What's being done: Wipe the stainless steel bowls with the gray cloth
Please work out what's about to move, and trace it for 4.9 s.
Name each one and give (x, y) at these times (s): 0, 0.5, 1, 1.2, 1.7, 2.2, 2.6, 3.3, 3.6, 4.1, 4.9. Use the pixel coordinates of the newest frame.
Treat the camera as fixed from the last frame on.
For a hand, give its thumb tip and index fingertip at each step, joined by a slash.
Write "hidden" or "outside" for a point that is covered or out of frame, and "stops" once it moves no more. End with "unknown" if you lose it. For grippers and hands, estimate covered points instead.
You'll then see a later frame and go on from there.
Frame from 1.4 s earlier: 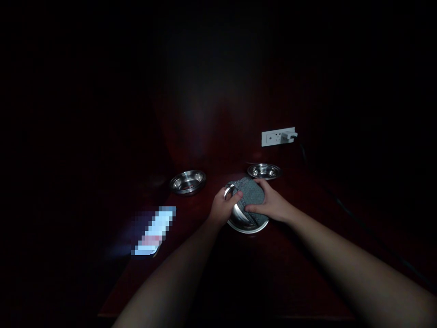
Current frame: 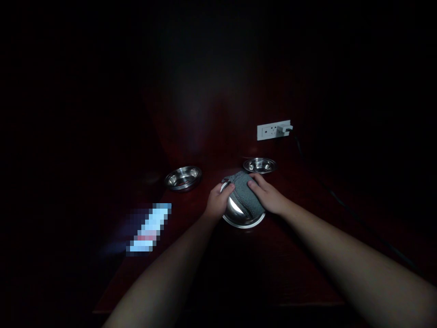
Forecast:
right hand: (248, 183)/(246, 180) (249, 181)/(246, 181) (245, 187)/(246, 181) stops

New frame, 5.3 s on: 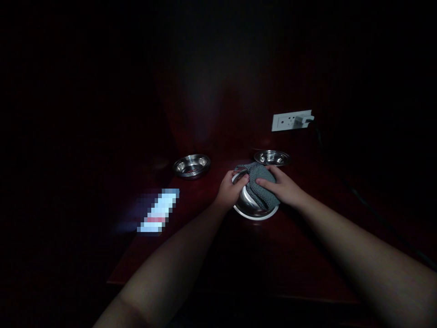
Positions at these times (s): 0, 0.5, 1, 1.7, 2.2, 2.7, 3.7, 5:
stainless steel bowl: (255, 194) (255, 192) (261, 176) (257, 180) (257, 184) (260, 176) (254, 177) (254, 178)
gray cloth: (262, 185) (262, 182) (272, 168) (266, 172) (265, 175) (273, 167) (265, 174) (264, 174)
left hand: (247, 176)/(243, 174) (246, 176)/(242, 173) (257, 186)/(251, 173) (252, 180)/(247, 170) (248, 179)/(247, 171) (247, 179)/(254, 176) (236, 172)/(242, 177) (238, 172)/(243, 174)
right hand: (256, 180)/(259, 173) (258, 179)/(259, 172) (272, 163)/(275, 160) (268, 166)/(265, 162) (265, 170)/(262, 164) (276, 161)/(273, 159) (266, 168)/(266, 161) (265, 168)/(268, 163)

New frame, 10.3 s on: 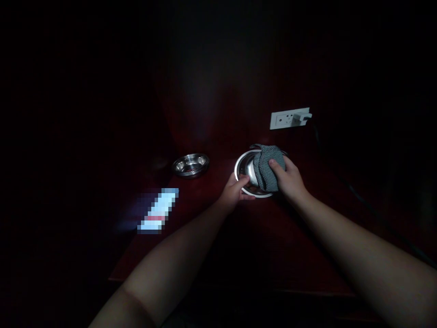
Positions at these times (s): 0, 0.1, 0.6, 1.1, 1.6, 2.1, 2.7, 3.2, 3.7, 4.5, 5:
stainless steel bowl: (256, 173) (256, 173) (256, 175) (255, 178) (254, 182) (254, 184) (254, 184) (253, 184) (253, 184) (255, 185) (257, 186)
gray cloth: (269, 168) (269, 168) (269, 169) (266, 173) (262, 176) (262, 178) (261, 178) (261, 178) (260, 178) (262, 179) (264, 178)
right hand: (271, 161)/(269, 157) (271, 161)/(269, 158) (270, 162)/(268, 158) (267, 164)/(264, 160) (263, 167)/(261, 162) (261, 169)/(260, 164) (262, 169)/(263, 165) stops

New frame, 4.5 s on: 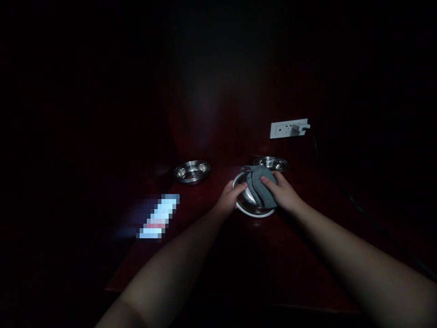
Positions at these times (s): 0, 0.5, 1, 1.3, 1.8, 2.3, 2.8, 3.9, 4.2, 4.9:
stainless steel bowl: (255, 193) (257, 194) (259, 190) (258, 191) (256, 195) (256, 201) (258, 205) (256, 203) (250, 196) (238, 176)
gray cloth: (262, 187) (264, 186) (270, 180) (268, 180) (266, 187) (266, 190) (265, 189) (265, 186) (269, 183) (266, 212)
left hand: (249, 183)/(248, 181) (250, 184)/(250, 182) (254, 189)/(250, 184) (248, 183)/(248, 183) (242, 179)/(247, 181) (245, 180)/(250, 183) (246, 182)/(252, 183) (247, 184)/(252, 183) (244, 186)/(246, 180) (239, 187)/(240, 181)
right hand: (262, 177)/(263, 175) (263, 176)/(264, 174) (270, 169)/(270, 172) (268, 171)/(266, 172) (264, 177)/(260, 175) (263, 181)/(258, 177) (262, 179)/(257, 175) (263, 177)/(256, 177) (266, 175)/(263, 178) (259, 194)/(259, 199)

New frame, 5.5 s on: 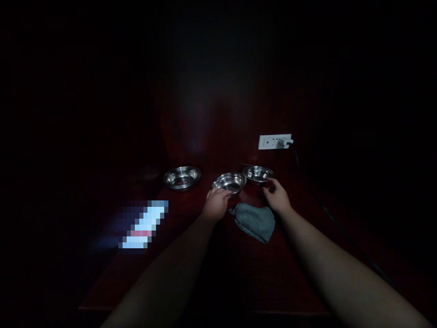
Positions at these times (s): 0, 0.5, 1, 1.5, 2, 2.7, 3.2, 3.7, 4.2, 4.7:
stainless steel bowl: (229, 185) (230, 183) (231, 183) (235, 183) (247, 179) (251, 181) (253, 182) stops
stainless steel bowl: (258, 174) (259, 173) (260, 174) (255, 167) (255, 166) (256, 169) (254, 173) stops
left hand: (228, 197)/(234, 193) (226, 195)/(234, 193) (226, 196)/(229, 190) (231, 194)/(229, 182) (240, 187)/(239, 179) (244, 184)/(242, 174) stops
right hand: (263, 188)/(265, 180) (261, 186)/(261, 180) (263, 183)/(263, 179) (261, 180)/(258, 176) (262, 179)/(258, 175) (261, 180)/(258, 176) (259, 182)/(259, 178) (259, 182)/(259, 178) (263, 182)/(261, 178) (264, 182)/(262, 177)

